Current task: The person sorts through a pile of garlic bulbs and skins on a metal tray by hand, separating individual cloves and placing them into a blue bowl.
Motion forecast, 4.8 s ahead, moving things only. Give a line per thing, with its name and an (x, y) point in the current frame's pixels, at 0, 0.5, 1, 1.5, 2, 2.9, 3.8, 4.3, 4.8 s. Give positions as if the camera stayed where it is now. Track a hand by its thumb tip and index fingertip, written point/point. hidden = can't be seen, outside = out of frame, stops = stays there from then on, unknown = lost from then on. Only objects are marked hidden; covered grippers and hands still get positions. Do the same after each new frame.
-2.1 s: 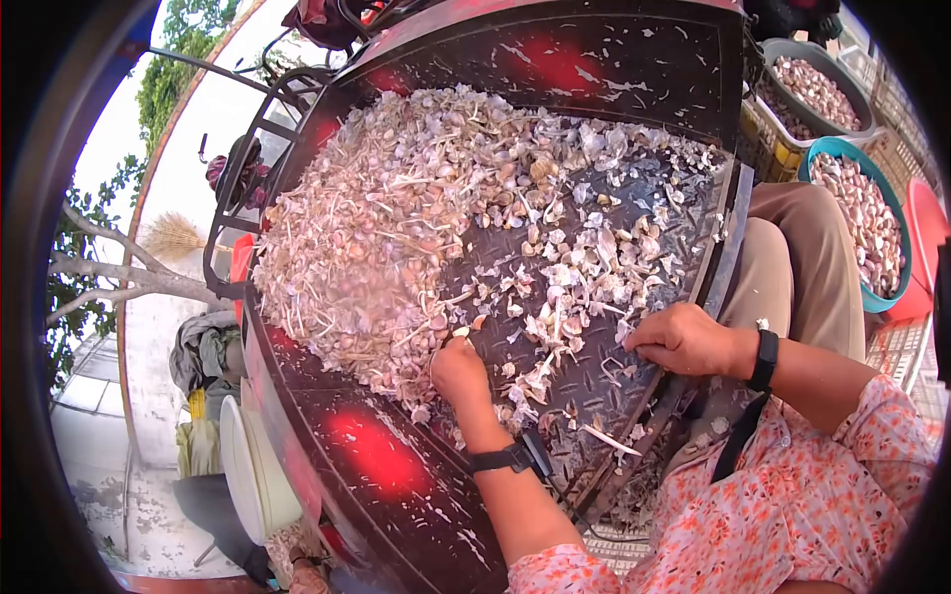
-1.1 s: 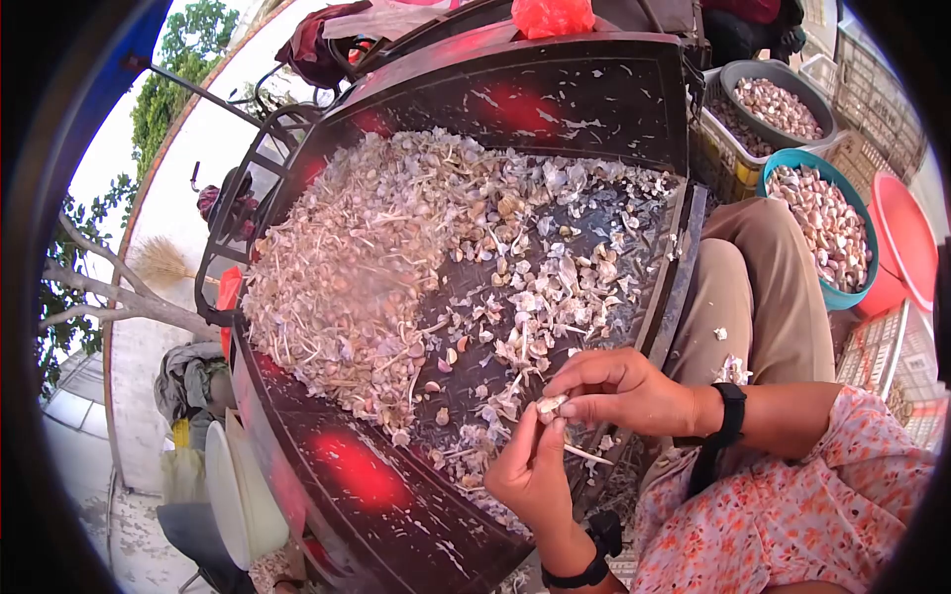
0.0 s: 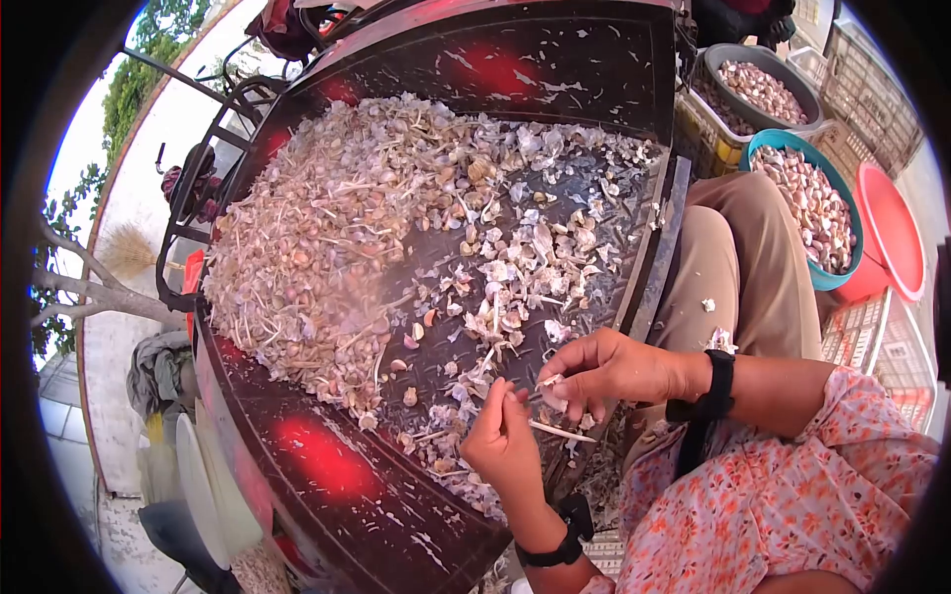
garlic clove with papery skin: (553, 394) (560, 465) (574, 465) (589, 464) (591, 403) hidden hidden hidden hidden
small pale garlic clove: hidden hidden hidden hidden hidden (497, 283) (533, 313) (544, 329) (558, 348)
left hand: (512, 397)/(501, 377) (567, 480)/(546, 450) (576, 553)/(560, 534) (599, 472)/(584, 453) (602, 416)/(576, 396) (485, 291)/(487, 285) (530, 324)/(521, 304) (614, 555)/(614, 557) (637, 593)/(646, 591)
right hand: (557, 394)/(541, 392) (582, 467)/(543, 443) (701, 582)/(668, 591) (619, 468)/(585, 451) (607, 419)/(576, 392) (556, 304)/(542, 320) (542, 314)/(527, 310) (692, 531)/(645, 540) outside

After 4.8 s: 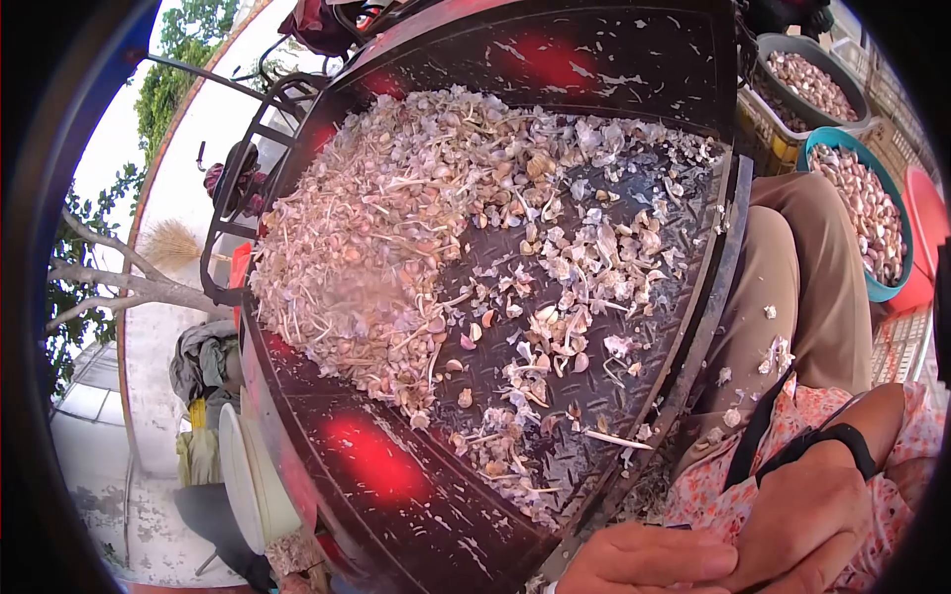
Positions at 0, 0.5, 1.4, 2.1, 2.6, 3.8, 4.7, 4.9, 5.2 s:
small pale garlic clove: (629, 367) (646, 395) hidden hidden hidden hidden hidden hidden hidden
left hand: outside (637, 410)/(623, 386) (485, 310)/(481, 307) (585, 344)/(574, 326) (459, 361)/(451, 368) (525, 339)/(522, 336) (597, 334)/(592, 325) (594, 338)/(587, 327) (475, 351)/(467, 336)
right hand: outside (649, 411)/(625, 389) (584, 311)/(574, 323) (587, 333)/(574, 340) (602, 325)/(588, 340) (612, 333)/(600, 337) (597, 329)/(592, 343) (604, 328)/(600, 341) (605, 328)/(584, 343)

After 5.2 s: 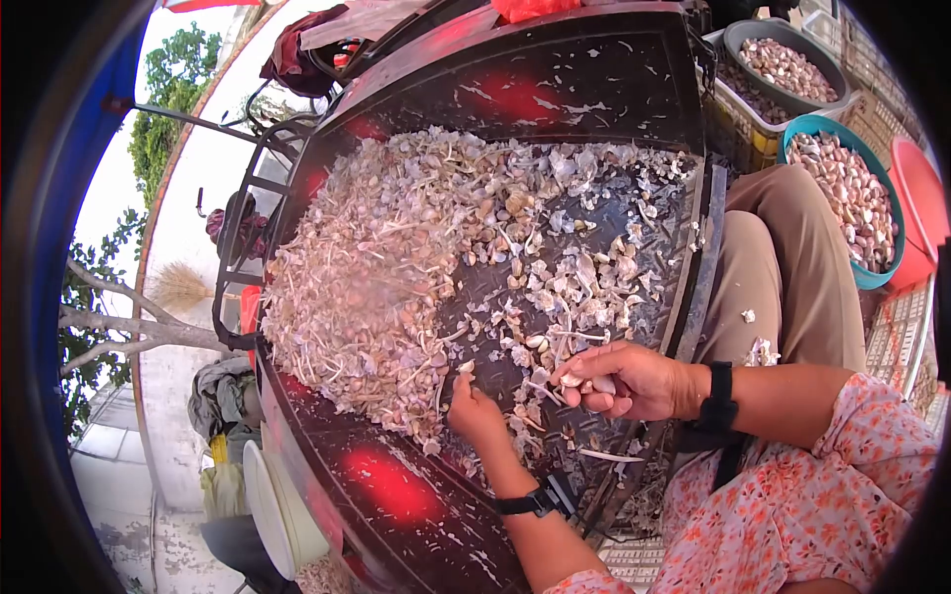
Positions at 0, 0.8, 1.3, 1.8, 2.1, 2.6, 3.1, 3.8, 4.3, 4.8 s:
white garlic clove: hidden hidden hidden hidden (536, 335) (541, 408) (604, 408) (717, 400) hidden hidden
left hand: (474, 384)/(465, 370) (500, 354)/(501, 352) (528, 360)/(520, 348) (535, 346)/(533, 347) (536, 342)/(533, 333) (533, 427)/(521, 392) (605, 588)/(600, 567) (718, 417)/(710, 400) (575, 390)/(575, 382) (565, 404)/(555, 393)
right hand: (576, 364)/(560, 378) (593, 343)/(585, 360) (603, 383)/(586, 398) outside (784, 593)/outside outside (725, 467)/(683, 492) (707, 334)/(685, 376) (863, 186)/(851, 181) (647, 359)/(628, 352)

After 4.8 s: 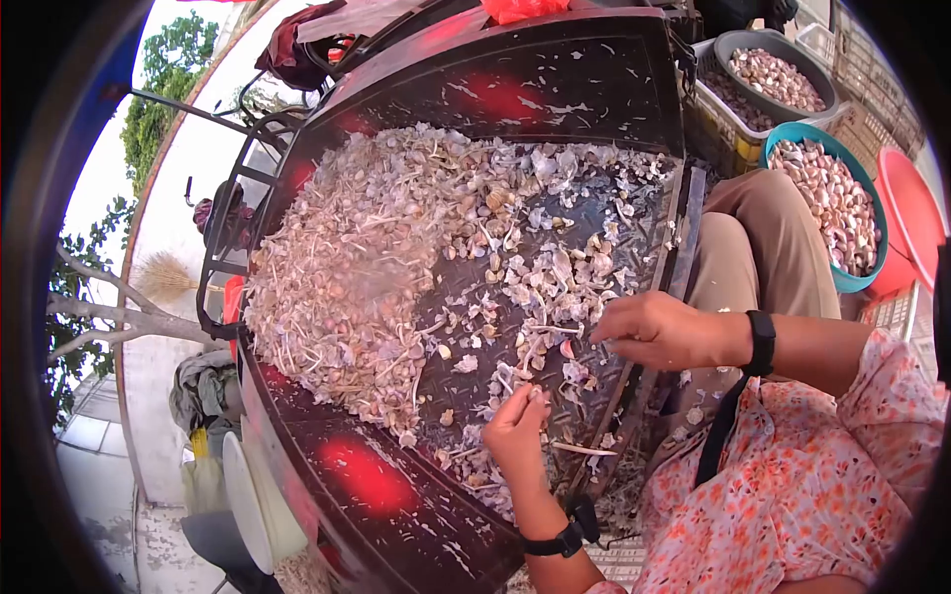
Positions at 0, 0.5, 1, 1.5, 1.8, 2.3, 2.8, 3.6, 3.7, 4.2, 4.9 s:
purplish garlic clove: (536, 395) (542, 455) (597, 541) hidden hidden hidden hidden hidden hidden hidden hidden
cream garlic clove: (443, 350) (443, 350) (443, 350) (443, 350) (443, 350) (444, 349) (481, 325) hidden hidden hidden hidden
left hand: (538, 395)/(529, 385) (537, 456)/(531, 438) (570, 541)/(578, 535) (595, 591)/(589, 589) (524, 471)/(513, 459) (435, 356)/(440, 355) (483, 337)/(480, 320) (573, 348)/(534, 327) (609, 358)/(590, 331) (419, 342)/(404, 336) (584, 380)/(571, 357)
right hand: (618, 350)/(599, 342) (570, 349)/(559, 342) (572, 543)/(551, 534) (528, 349)/(521, 348) (527, 356)/(527, 351) (549, 365)/(539, 363) (540, 313)/(531, 328) (910, 171)/(902, 150) (864, 208)/(852, 185) (797, 319)/(790, 309) (601, 361)/(595, 376)

